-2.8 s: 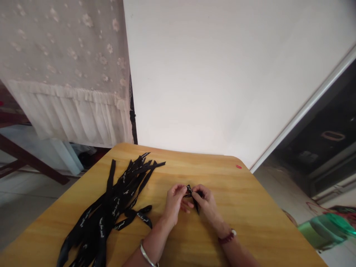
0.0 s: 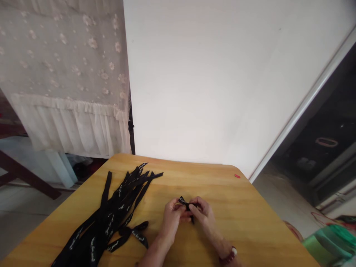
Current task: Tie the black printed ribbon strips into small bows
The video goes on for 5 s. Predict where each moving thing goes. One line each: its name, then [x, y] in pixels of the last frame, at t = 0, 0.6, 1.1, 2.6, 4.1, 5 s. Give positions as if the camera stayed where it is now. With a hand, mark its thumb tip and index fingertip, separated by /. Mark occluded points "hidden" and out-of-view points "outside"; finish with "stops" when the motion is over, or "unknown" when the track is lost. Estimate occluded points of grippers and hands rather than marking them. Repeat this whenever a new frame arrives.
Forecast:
right hand: [190, 205]/[191, 208] [192, 203]/[192, 207] [189, 204]/[190, 207] [190, 206]/[192, 211] [198, 198]/[195, 209] [191, 205]/[192, 211]

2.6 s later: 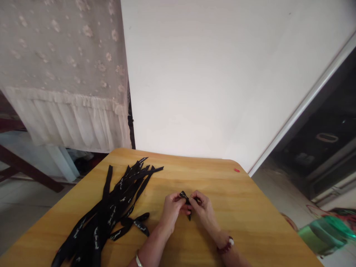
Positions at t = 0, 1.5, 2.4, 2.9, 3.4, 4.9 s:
right hand: [190, 198]/[191, 203] [198, 191]/[195, 201] [191, 197]/[192, 203] [190, 197]/[191, 203] [189, 199]/[190, 203] [199, 191]/[192, 197]

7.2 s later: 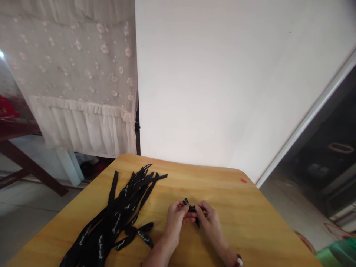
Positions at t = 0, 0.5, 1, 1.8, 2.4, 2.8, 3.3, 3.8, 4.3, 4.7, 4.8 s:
left hand: [191, 203]/[188, 206] [196, 209]/[192, 209] [196, 208]/[193, 210] [192, 204]/[191, 205] [197, 210]/[195, 210] [192, 205]/[189, 206] [191, 204]/[188, 205] [189, 204]/[185, 201] [195, 208]/[191, 206] [193, 204]/[192, 207] [192, 204]/[191, 207]

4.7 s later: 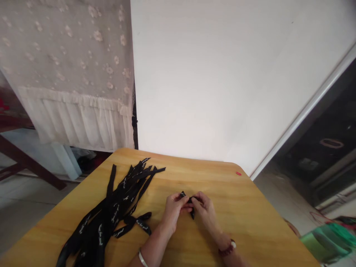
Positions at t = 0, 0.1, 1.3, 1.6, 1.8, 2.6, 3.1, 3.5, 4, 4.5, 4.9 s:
black printed ribbon bow: [188, 200] [188, 200] [190, 210] [189, 199] [188, 199] [188, 199] [188, 200] [188, 196] [190, 196] [190, 198] [192, 198]
left hand: [190, 195]/[188, 198] [188, 195]/[188, 198] [197, 209]/[198, 209] [191, 200]/[185, 196] [192, 200]/[185, 196] [187, 194]/[186, 196] [188, 193]/[187, 196] [190, 198]/[187, 197] [189, 197]/[185, 195] [191, 196]/[187, 199] [186, 192]/[186, 198]
right hand: [192, 198]/[194, 204] [192, 197]/[195, 204] [190, 198]/[191, 202] [199, 191]/[195, 198] [193, 196]/[195, 203] [192, 196]/[195, 204] [191, 195]/[195, 203] [199, 193]/[193, 196] [190, 199]/[191, 200] [190, 200]/[191, 203] [192, 197]/[195, 204]

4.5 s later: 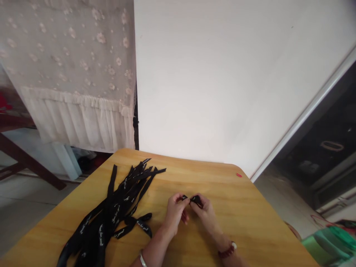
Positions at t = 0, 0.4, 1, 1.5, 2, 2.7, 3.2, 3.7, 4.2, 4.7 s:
left hand: [191, 197]/[187, 200] [187, 193]/[187, 199] [193, 201]/[190, 200] [188, 197]/[185, 197] [188, 198]/[184, 195] [189, 197]/[187, 197] [190, 197]/[188, 195] [193, 200]/[186, 192] [191, 197]/[190, 198] [187, 195]/[186, 196]
right hand: [191, 201]/[192, 204] [193, 198]/[195, 206] [191, 198]/[192, 203] [192, 200]/[191, 198] [193, 202]/[191, 198] [194, 197]/[196, 205] [198, 194]/[196, 202] [191, 201]/[191, 200] [197, 195]/[196, 199] [198, 193]/[198, 197]

